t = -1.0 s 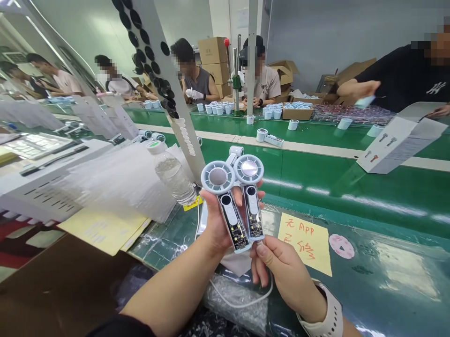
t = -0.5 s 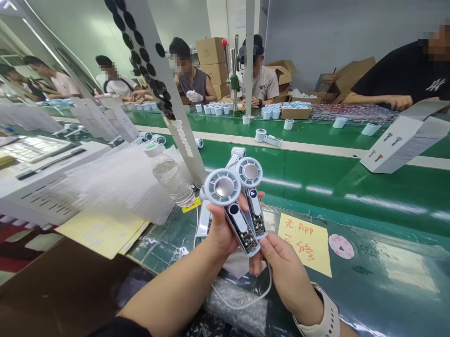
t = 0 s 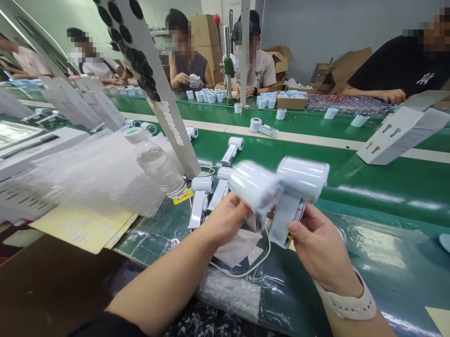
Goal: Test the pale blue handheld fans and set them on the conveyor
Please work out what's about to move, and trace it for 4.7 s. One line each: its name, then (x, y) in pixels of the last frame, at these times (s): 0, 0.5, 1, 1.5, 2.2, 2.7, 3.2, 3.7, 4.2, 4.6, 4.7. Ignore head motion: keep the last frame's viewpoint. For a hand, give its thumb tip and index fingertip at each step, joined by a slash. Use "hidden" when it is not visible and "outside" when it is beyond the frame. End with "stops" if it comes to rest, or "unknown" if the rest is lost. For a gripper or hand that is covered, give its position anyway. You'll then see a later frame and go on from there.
pale blue handheld fan: (238, 197) (251, 193) (256, 193) (248, 191) (253, 193) (249, 191) (259, 202) (258, 207) (267, 206) stops
pale blue handheld fan: (295, 197) (292, 196) (290, 197) (291, 199) (291, 200) (297, 201) (295, 213) (303, 218) stops
right hand: (280, 218)/(277, 200) (284, 210)/(282, 197) (281, 211)/(286, 194) (284, 209)/(282, 199) (284, 206)/(285, 199) (300, 202)/(288, 203) (306, 204)/(288, 199) (314, 207)/(291, 218) (318, 199)/(301, 187) (313, 204)/(298, 190) (314, 205)/(298, 193)

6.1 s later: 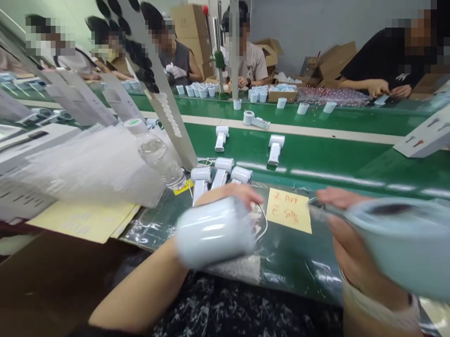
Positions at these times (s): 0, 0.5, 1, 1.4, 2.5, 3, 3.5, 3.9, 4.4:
pale blue handheld fan: (217, 229) (204, 223) (186, 213) (186, 215) (406, 208) hidden hidden hidden hidden
pale blue handheld fan: (394, 239) (409, 260) (434, 293) (428, 264) (442, 213) hidden hidden hidden hidden
pale blue handheld fan: (276, 149) (276, 149) (276, 149) (276, 149) (276, 149) (276, 149) (256, 135) (237, 135) (196, 159)

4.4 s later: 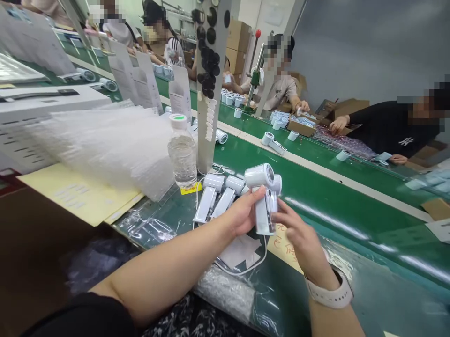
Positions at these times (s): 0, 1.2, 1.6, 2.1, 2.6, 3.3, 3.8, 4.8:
pale blue handheld fan: (262, 195) (259, 185) (257, 185) (267, 190) (308, 206) (302, 187) (303, 188) (294, 193)
pale blue handheld fan: hidden (274, 182) (274, 183) (279, 185) (338, 195) (334, 205) (338, 206) (354, 211)
white charging cable: (239, 274) (232, 285) (232, 283) (231, 285) (240, 270) stops
left hand: (265, 184)/(271, 191) (232, 175)/(255, 194) (227, 169)/(250, 194) (230, 179)/(256, 199) (277, 218)/(279, 212) (279, 210)/(277, 190) (280, 212)/(278, 192) (277, 205)/(273, 197)
right hand: (278, 219)/(269, 217) (255, 227)/(248, 244) (261, 224)/(252, 242) (262, 223)/(254, 244) (282, 218)/(279, 202) (292, 222)/(288, 208) (293, 222)/(292, 208) (293, 216)/(290, 210)

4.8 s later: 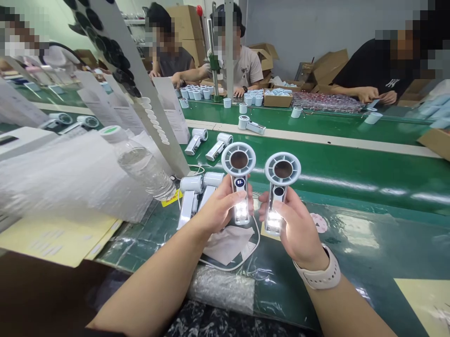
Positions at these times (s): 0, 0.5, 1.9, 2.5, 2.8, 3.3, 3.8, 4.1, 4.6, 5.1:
pale blue handheld fan: (240, 181) (240, 178) (236, 181) (236, 182) (236, 183) (250, 189) (246, 194) (250, 194) (248, 192) (243, 188)
pale blue handheld fan: (279, 190) (281, 193) (278, 195) (277, 197) (281, 195) (280, 197) (283, 202) (289, 198) (287, 194) (281, 194)
left hand: (249, 193)/(248, 185) (251, 189)/(242, 180) (249, 203)/(237, 185) (247, 206)/(239, 188) (248, 206)/(237, 187) (245, 191)/(247, 182) (258, 210)/(255, 200) (248, 189)/(260, 203) (247, 189)/(254, 188) (244, 186)/(248, 181)
right hand: (272, 199)/(270, 192) (288, 187)/(271, 192) (285, 189)/(271, 199) (276, 191)/(268, 202) (284, 188)/(274, 197) (293, 186)/(271, 188) (289, 192)/(277, 199) (298, 189)/(286, 199) (291, 191)/(283, 188) (279, 198)/(279, 185)

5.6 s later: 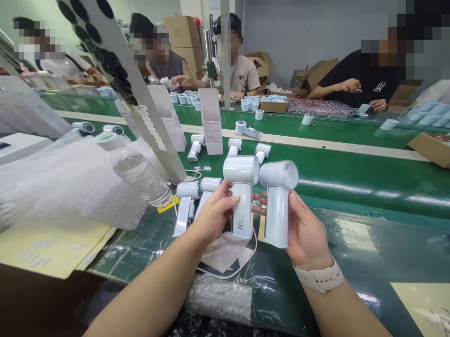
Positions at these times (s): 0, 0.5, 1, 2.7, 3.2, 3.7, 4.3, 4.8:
pale blue handheld fan: (242, 193) (244, 197) (240, 195) (193, 201) (219, 209) (314, 184) outside outside
pale blue handheld fan: (278, 198) (265, 204) (269, 204) hidden (304, 195) (391, 185) outside outside
pale blue handheld fan: (262, 153) (262, 153) (262, 153) (262, 153) (262, 153) (262, 153) (262, 153) (303, 145)
left hand: (241, 197)/(245, 184) (244, 195)/(246, 193) (247, 201)/(250, 189) (217, 218)/(218, 213) (227, 216)/(244, 196) (251, 196)/(247, 177) (251, 203)/(253, 196) (249, 210)/(255, 207)
right hand: (288, 191)/(277, 186) (289, 194)/(275, 188) (279, 205)/(278, 191) unknown

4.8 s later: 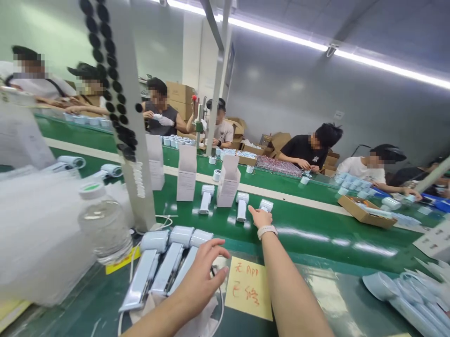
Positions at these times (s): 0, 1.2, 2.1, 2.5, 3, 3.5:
pale blue handheld fan: (242, 206) (213, 260) (187, 242) (190, 243) (185, 239) (185, 240)
pale blue handheld fan: (265, 208) (218, 272) (193, 255) (194, 255) (197, 248) (199, 247)
white charging cable: (221, 309) (221, 309) outside outside outside outside
left hand: (221, 268)/(228, 263) (218, 246)/(224, 253) (158, 238)/(193, 249) (159, 244)/(197, 252) (160, 234)/(194, 249) (160, 234)/(194, 247)
right hand: (247, 210)/(250, 208) (243, 253)/(238, 261) (218, 286)/(214, 296) (199, 300)/(199, 315) (202, 299)/(201, 319) (206, 292)/(202, 314)

